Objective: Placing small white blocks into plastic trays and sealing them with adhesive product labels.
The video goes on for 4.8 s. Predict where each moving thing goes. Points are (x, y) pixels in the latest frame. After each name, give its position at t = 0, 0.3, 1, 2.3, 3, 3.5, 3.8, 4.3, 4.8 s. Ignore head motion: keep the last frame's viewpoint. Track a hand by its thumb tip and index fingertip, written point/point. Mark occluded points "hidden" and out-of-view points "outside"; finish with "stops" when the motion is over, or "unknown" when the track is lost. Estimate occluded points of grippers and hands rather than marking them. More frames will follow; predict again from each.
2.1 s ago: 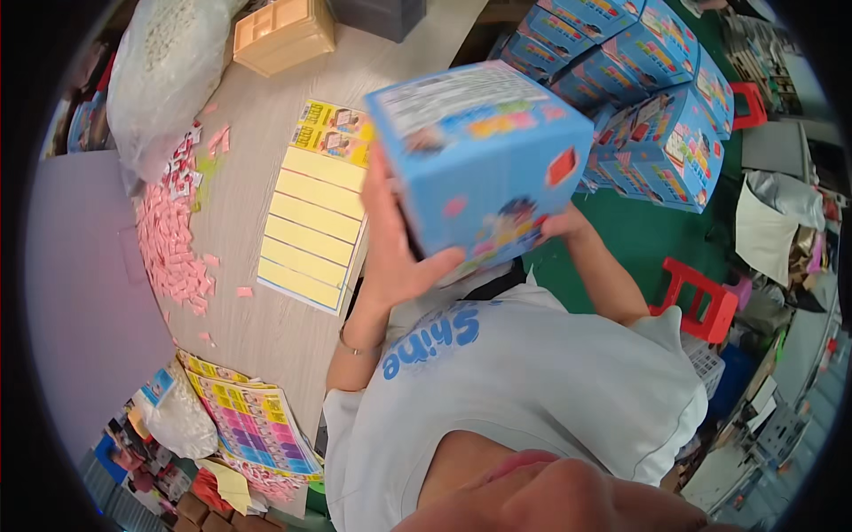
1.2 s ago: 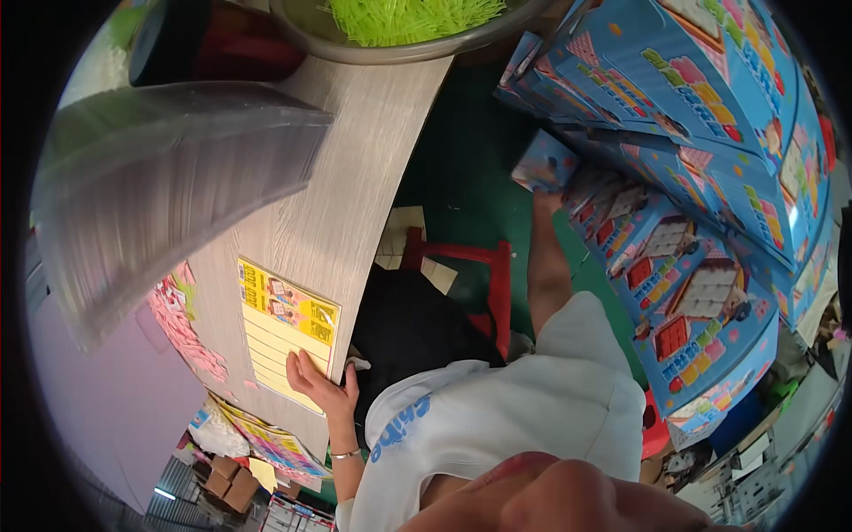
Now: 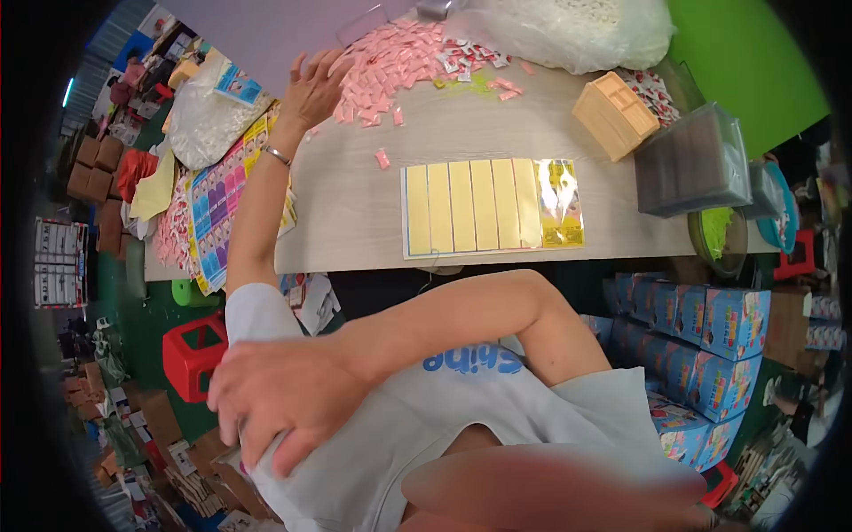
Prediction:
beige plastic compartment tray: (626, 102) (626, 102) (623, 101) (446, 132) (420, 147) (409, 138) (412, 138) (410, 138) (391, 136)
beige plastic compartment tray: hidden hidden hidden (617, 93) (529, 102) (462, 148) (456, 145) (456, 146) (437, 141)
beige plastic compartment tray: hidden hidden hidden hidden (601, 86) (588, 81) (610, 88) (489, 117) (468, 113)
left hand: (342, 83)/(353, 59) (325, 102)/(344, 86) (436, 231)/(438, 190) (449, 153)/(455, 123) (409, 167)/(429, 141) (454, 159)/(446, 128) (449, 159)/(441, 129) (456, 173)/(444, 140) (481, 152)/(470, 120)
right hand: (283, 472)/(261, 464) (282, 484)/(279, 467) (619, 127)/(626, 128) (624, 109)/(631, 111) (522, 122)/(527, 124) (603, 103)/(610, 97) (624, 114)/(633, 117) (493, 143)/(500, 147) (608, 97)/(619, 96)

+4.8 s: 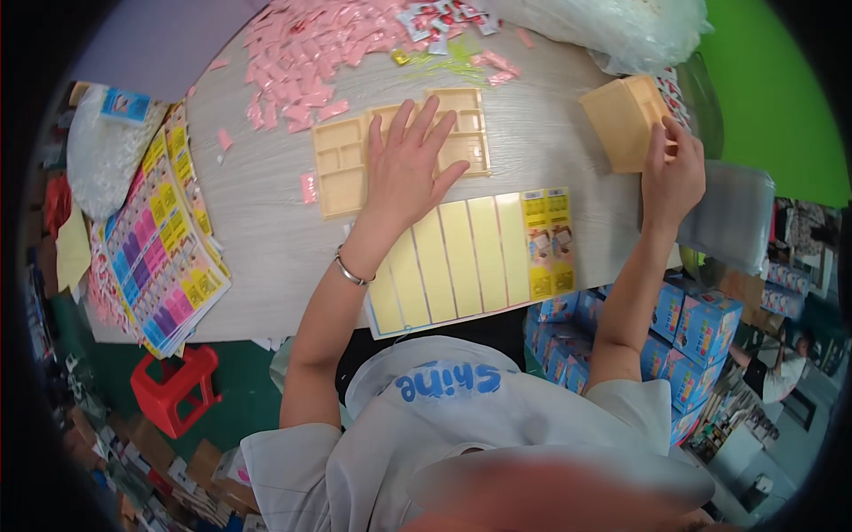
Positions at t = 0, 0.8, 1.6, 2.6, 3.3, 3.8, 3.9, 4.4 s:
beige plastic compartment tray: (397, 149) (392, 146) (378, 142) stops
beige plastic compartment tray: (457, 132) (452, 140) (446, 130) (442, 131) (434, 137) stops
beige plastic compartment tray: (652, 112) (673, 117) (502, 137) (500, 140) (493, 131) stops
beige plastic compartment tray: hidden hidden (647, 104) (664, 105) (548, 132) (550, 137) (546, 138) (538, 122)
left hand: (461, 168)/(445, 121) (465, 188)/(451, 139) (501, 157)/(508, 121) (479, 150)/(501, 124) (487, 145)/(487, 114) (524, 170)/(508, 112) (523, 169)/(508, 113) (532, 175)/(517, 116)
right hand: (646, 121)/(657, 119) (660, 144)/(660, 152) (647, 123)/(654, 124) (661, 120)/(664, 129) (535, 145)/(540, 139) (557, 154)/(568, 119) (545, 159)/(555, 119) (544, 143)/(566, 107)

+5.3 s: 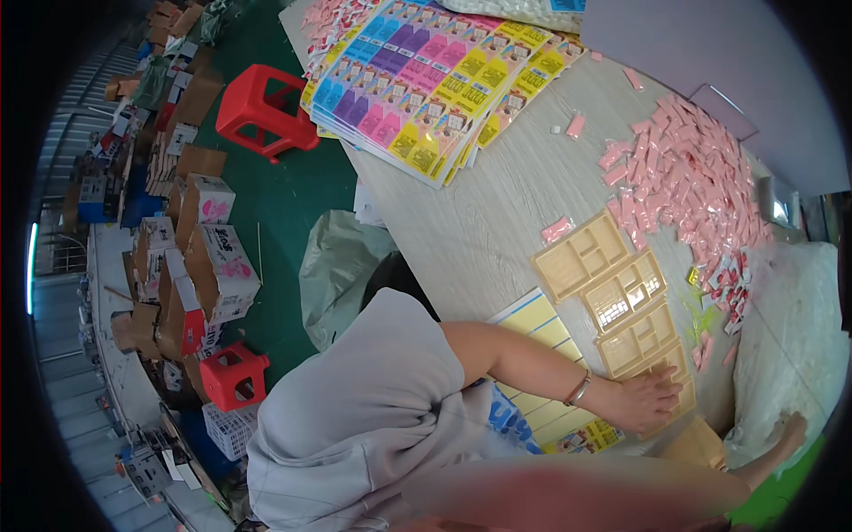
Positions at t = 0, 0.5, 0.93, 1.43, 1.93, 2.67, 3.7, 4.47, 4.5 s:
handful of small white blocks: hidden hidden hidden hidden hidden (666, 440) (657, 432) (649, 419) (647, 416)
right hand: (810, 364)/(816, 373) (796, 373)/(804, 386) (794, 380)/(804, 381) (804, 381)/(810, 389) (804, 404)/(804, 409) (684, 433)/(684, 430) (679, 432)/(681, 430) (684, 441)/(684, 437) (684, 441)/(683, 437)

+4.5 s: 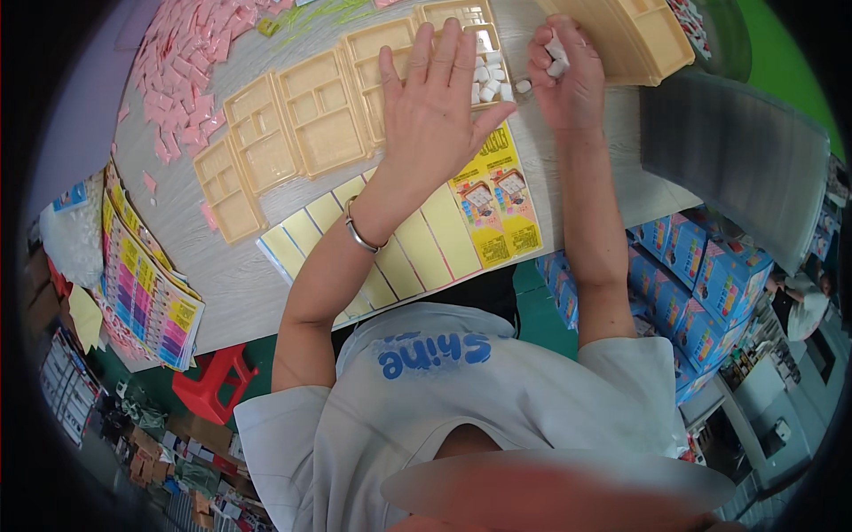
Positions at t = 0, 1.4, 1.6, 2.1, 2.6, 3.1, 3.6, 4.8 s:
handful of small white blocks: (489, 78) (477, 66) (472, 67) (492, 69) (485, 68) stops
handful of small white blocks: (556, 56) (566, 85) (560, 89) (546, 89) (539, 84) (538, 92) (536, 62) (566, 106)
left hand: (505, 104)/(476, 37) (482, 84)/(462, 45) (478, 84)/(454, 46) (492, 74)/(482, 38) (488, 77)/(474, 49) (468, 76)/(466, 63) (488, 84)/(477, 54) (487, 110)/(498, 82)
right hand: (565, 20)/(559, 21) (559, 58)/(526, 56) (559, 62)/(528, 63) (522, 101)/(524, 67) (505, 93)/(509, 66) (508, 89)/(512, 76) (505, 57)/(502, 37) (534, 102)/(539, 73)

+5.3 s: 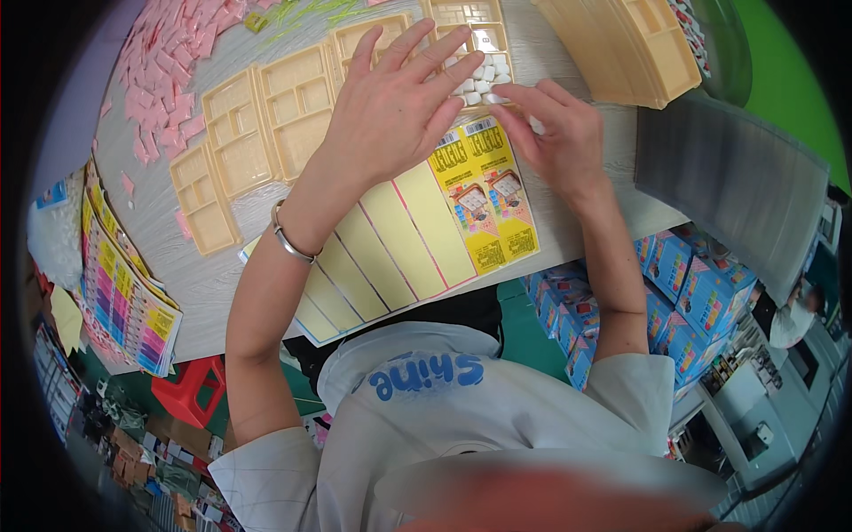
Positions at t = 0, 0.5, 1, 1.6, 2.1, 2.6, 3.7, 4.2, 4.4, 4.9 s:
handful of small white blocks: (537, 124) (532, 116) (516, 90) (493, 56) (408, 107) (423, 99) (423, 99) (423, 99) (423, 99) (435, 96)
handful of small white blocks: hidden hidden hidden hidden hidden hidden hidden (451, 65) (479, 48) (494, 116)
left hand: (459, 98)/(475, 60) (469, 94)/(481, 54) (479, 133)/(493, 69) (369, 111)/(337, 40) (398, 140)/(372, 77) (361, 134)/(347, 125) (376, 106)/(367, 97) (422, 120)/(405, 54) (424, 124)/(402, 56) (432, 148)/(431, 90)
right hand: (503, 107)/(501, 87) (491, 101)/(490, 90) (499, 106)/(492, 91) (500, 5)/(480, 20) (411, 45)/(385, 63) unknown

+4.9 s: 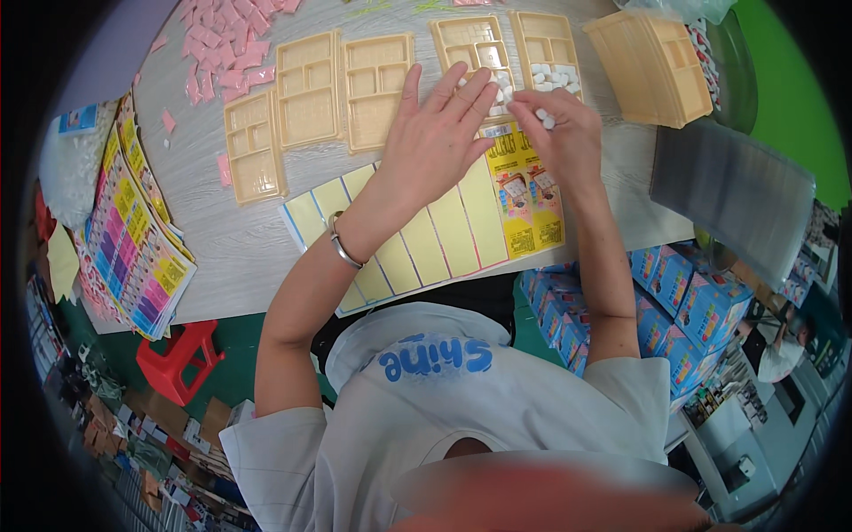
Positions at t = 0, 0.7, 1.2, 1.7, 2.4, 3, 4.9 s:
beige plastic compartment tray: (379, 92) (379, 92) (379, 92) (379, 92) (379, 92) (379, 92) (404, 93)
beige plastic compartment tray: (475, 69) (464, 74) (452, 69) stops
handful of small white blocks: (495, 93) (488, 101) (482, 103) (461, 101) (458, 102) (466, 87) (466, 87)
handful of small white blocks: (545, 117) (532, 108) (538, 98) (517, 104) (520, 109) (564, 108) (428, 119)
left hand: (486, 137)/(495, 87) (492, 157)/(485, 86) (481, 163)/(468, 86) (466, 148)/(442, 84) (429, 140)/(445, 119) (472, 141)/(458, 60) (443, 148)/(409, 82)
right hand: (513, 100)/(518, 91) (506, 95)/(502, 80) (503, 90)/(502, 73) (481, 107)/(481, 84) (486, 104)/(483, 88) (567, 67)/(550, 66) unknown

